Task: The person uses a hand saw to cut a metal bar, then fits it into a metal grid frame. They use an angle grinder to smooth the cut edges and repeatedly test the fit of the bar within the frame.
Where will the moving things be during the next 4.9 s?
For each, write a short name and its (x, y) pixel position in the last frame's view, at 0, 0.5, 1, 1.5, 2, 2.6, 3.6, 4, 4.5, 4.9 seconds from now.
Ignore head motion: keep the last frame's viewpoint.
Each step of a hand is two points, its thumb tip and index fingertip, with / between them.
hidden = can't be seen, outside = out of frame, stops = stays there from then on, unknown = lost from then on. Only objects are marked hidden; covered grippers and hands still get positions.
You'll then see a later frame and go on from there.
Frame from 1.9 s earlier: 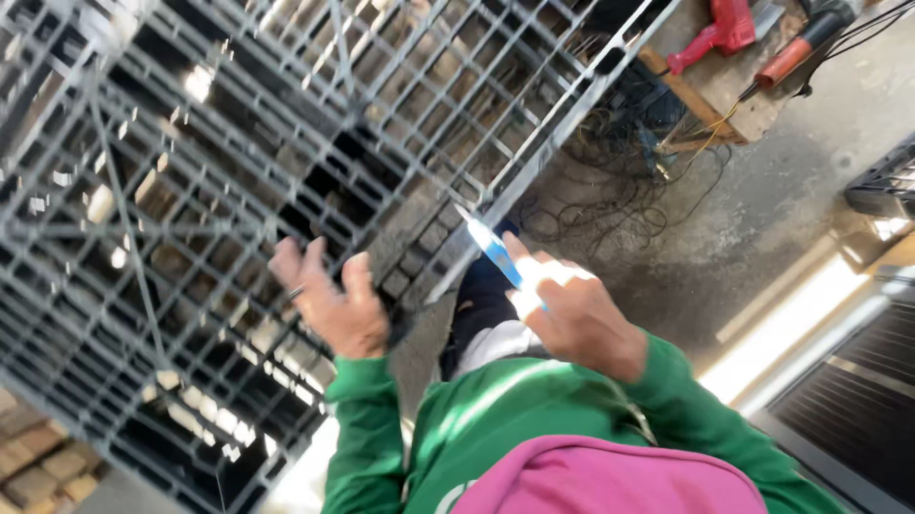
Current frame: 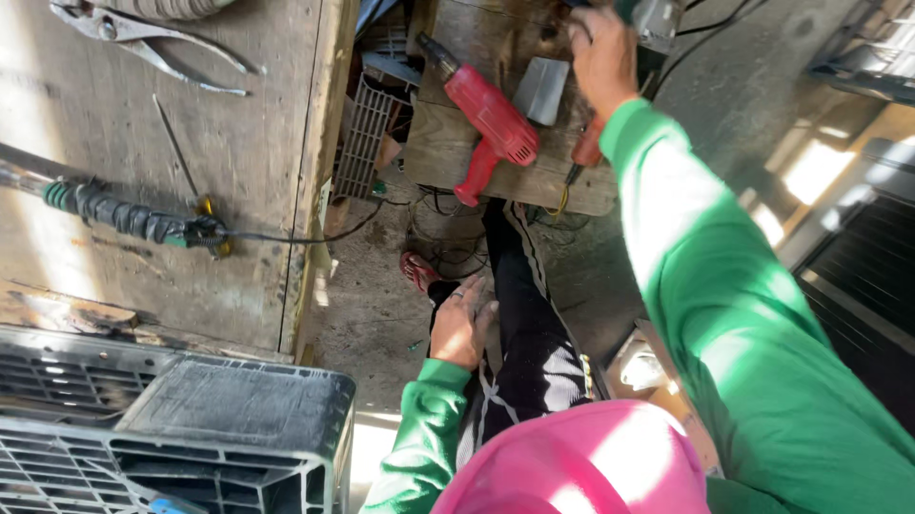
long dark gray bar: hidden (540, 8) (456, 61) (465, 190) (463, 228) outside outside outside outside outside
left hand: (492, 305)/(481, 280) (480, 282)/(467, 260) (476, 243)/(465, 222) (467, 181)/(476, 186) (470, 241)/(475, 227) outside outside outside outside outside
right hand: (571, 27)/(572, 10) (564, 30)/(562, 0) (496, 94)/(499, 74) (542, 101)/(544, 94) (549, 11)/(555, 14) outside outside outside outside outside

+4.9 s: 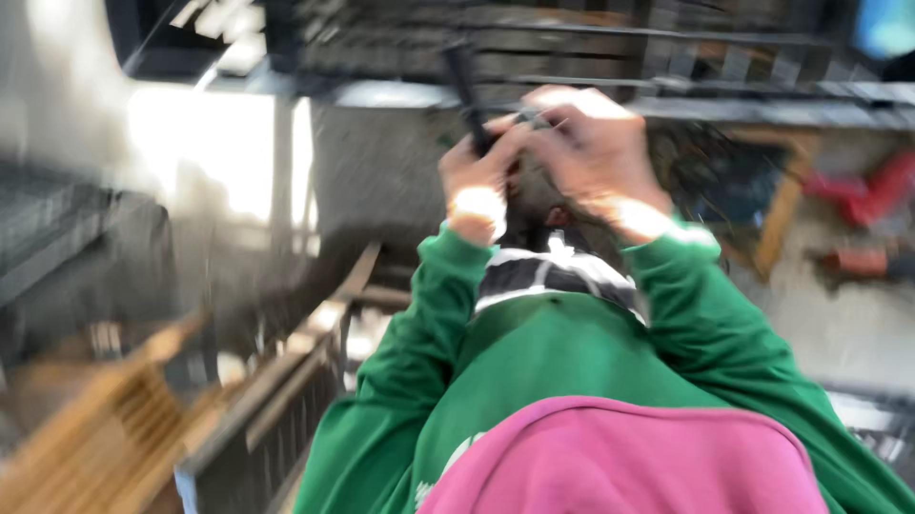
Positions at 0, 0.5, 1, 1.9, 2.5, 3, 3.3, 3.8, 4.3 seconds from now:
long dark gray bar: (472, 111) (831, 244) (816, 226) outside (576, 144) (368, 118) (354, 105) (361, 78) (355, 80)
short gray bar piece: (532, 117) (778, 222) (900, 273) hidden hidden hidden hidden hidden hidden
left hand: (516, 129)/(515, 125) (815, 254)/(801, 245) (773, 238)/(788, 240) outside (549, 191)/(551, 170) (364, 161)/(367, 149) (341, 106)/(355, 112) (329, 83)/(342, 89) (320, 86)/(329, 90)
right hand: (544, 135)/(538, 108) (772, 240)/(766, 229) outside/(902, 265) (905, 225)/(894, 203) (590, 137)/(586, 138) (381, 133)/(382, 134) (366, 119)/(362, 91) (407, 95)/(377, 68) (400, 98)/(375, 75)

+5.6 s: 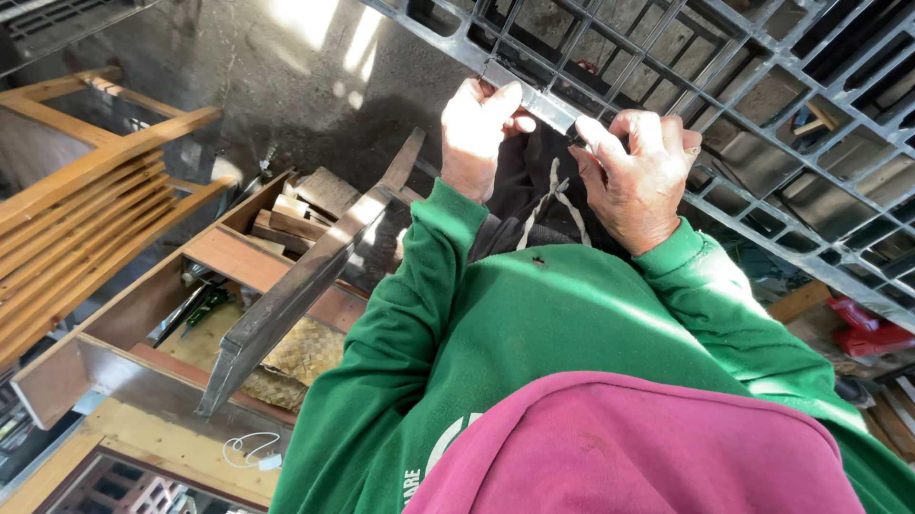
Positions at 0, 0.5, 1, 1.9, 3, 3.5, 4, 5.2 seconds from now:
long dark gray bar: (552, 111) (556, 111) (535, 103) (548, 107) (496, 126) (831, 215) outside outside
left hand: (511, 87)/(514, 91) (512, 90)/(516, 92) (469, 97)/(478, 37) (480, 90)/(492, 22) (479, 142)/(487, 139) (805, 225)/(831, 198) outside outside
right hand: (580, 156)/(583, 129) (579, 156)/(588, 131) (567, 144)/(569, 125) (568, 158)/(573, 134) (532, 127)/(534, 127) outside unknown

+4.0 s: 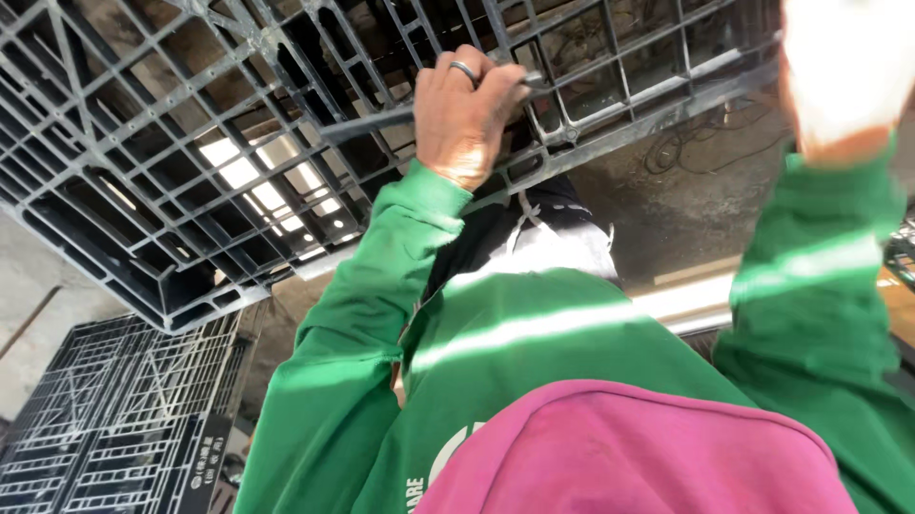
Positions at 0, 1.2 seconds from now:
long dark gray bar: (407, 114) (408, 80)
left hand: (525, 88)/(521, 69) (529, 55)/(529, 17)

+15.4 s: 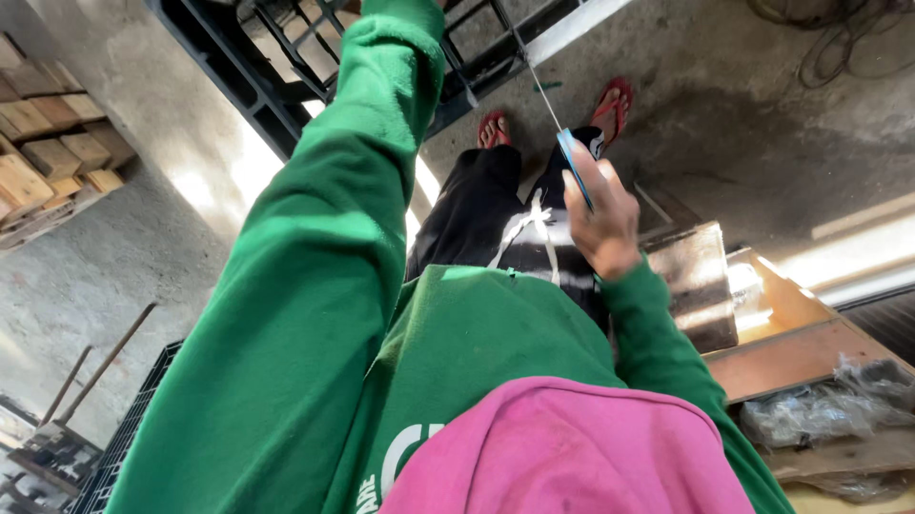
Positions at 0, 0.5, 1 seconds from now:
blue-handled hand saw: (568, 147) (567, 138) (748, 82)
right hand: (565, 177)/(574, 141) (577, 173)/(575, 125) (732, 131)/(767, 60)

